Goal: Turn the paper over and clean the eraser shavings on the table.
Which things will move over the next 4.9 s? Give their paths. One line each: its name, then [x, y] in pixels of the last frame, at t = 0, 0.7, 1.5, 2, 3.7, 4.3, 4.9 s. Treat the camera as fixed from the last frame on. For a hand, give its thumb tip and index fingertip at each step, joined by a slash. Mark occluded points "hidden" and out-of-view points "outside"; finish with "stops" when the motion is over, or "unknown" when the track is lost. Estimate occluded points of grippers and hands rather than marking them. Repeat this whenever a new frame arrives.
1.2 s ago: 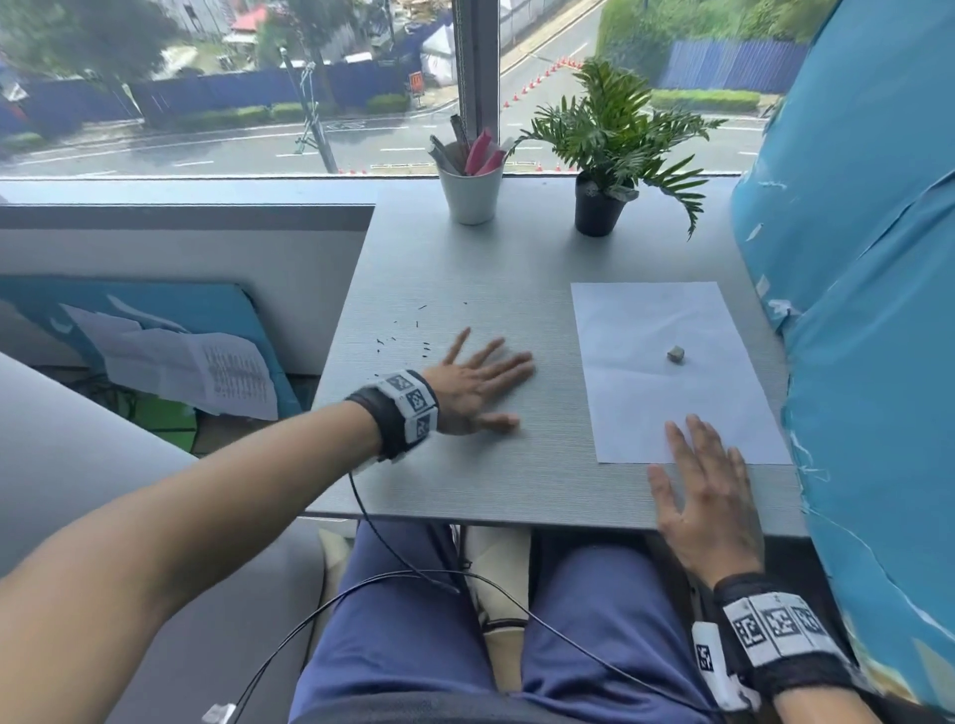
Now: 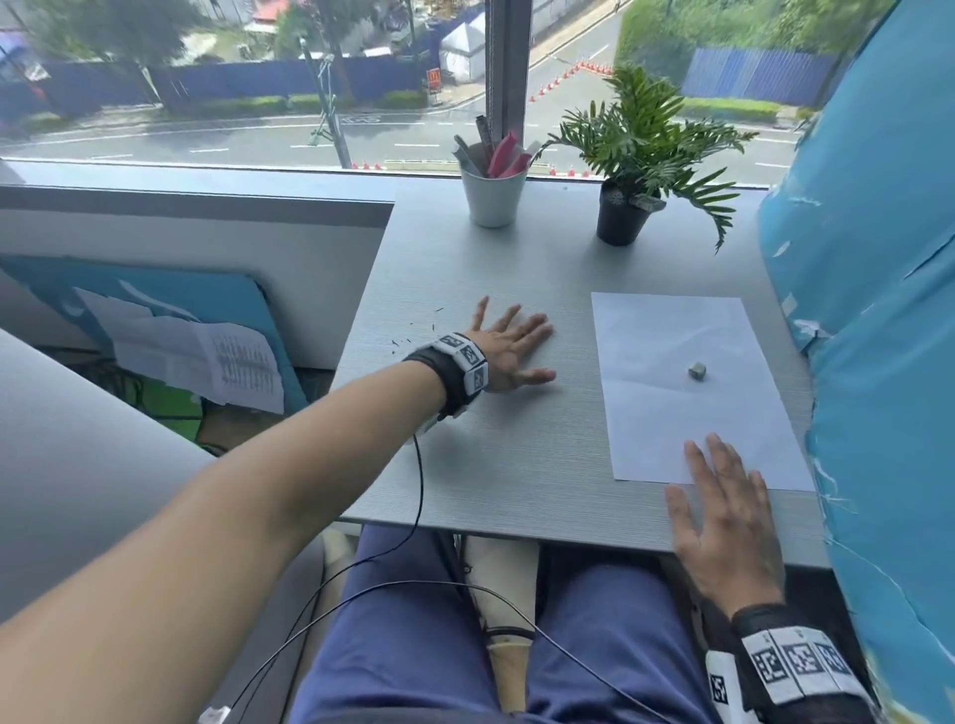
small white plastic waste bin: hidden hidden hidden [319, 463] hidden [291, 421] [293, 417]
left hand: [555, 374]/[550, 323] [513, 452]/[532, 381] [449, 368]/[453, 324] unknown

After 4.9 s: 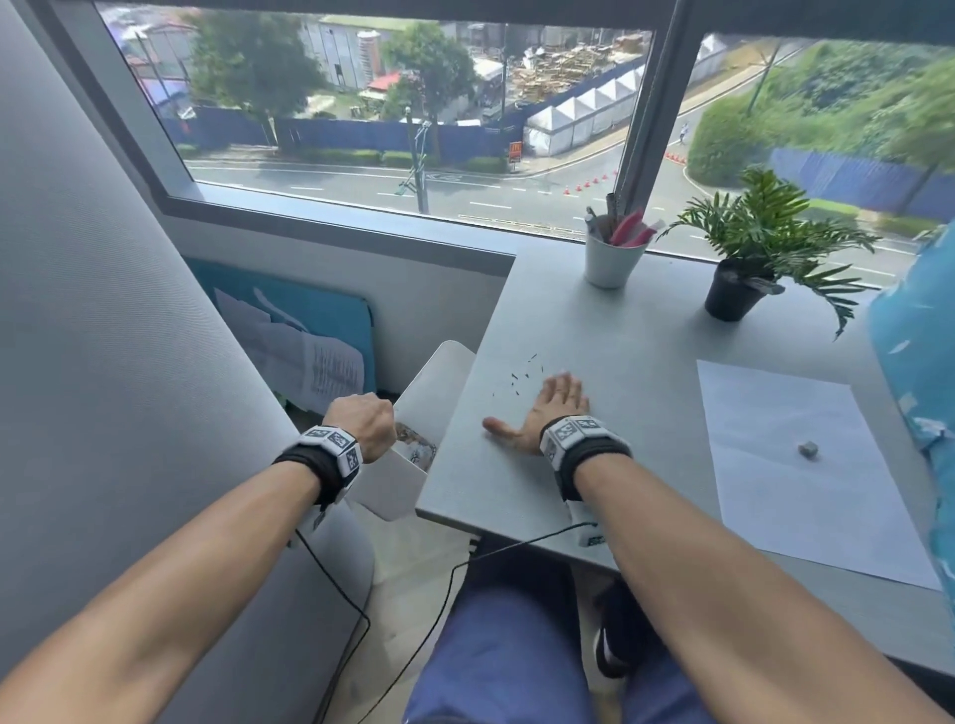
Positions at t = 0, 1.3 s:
left hand: [377, 420]/[370, 430] [383, 402]/[374, 409]
right hand: [483, 422]/[554, 379] [412, 426]/[455, 375]

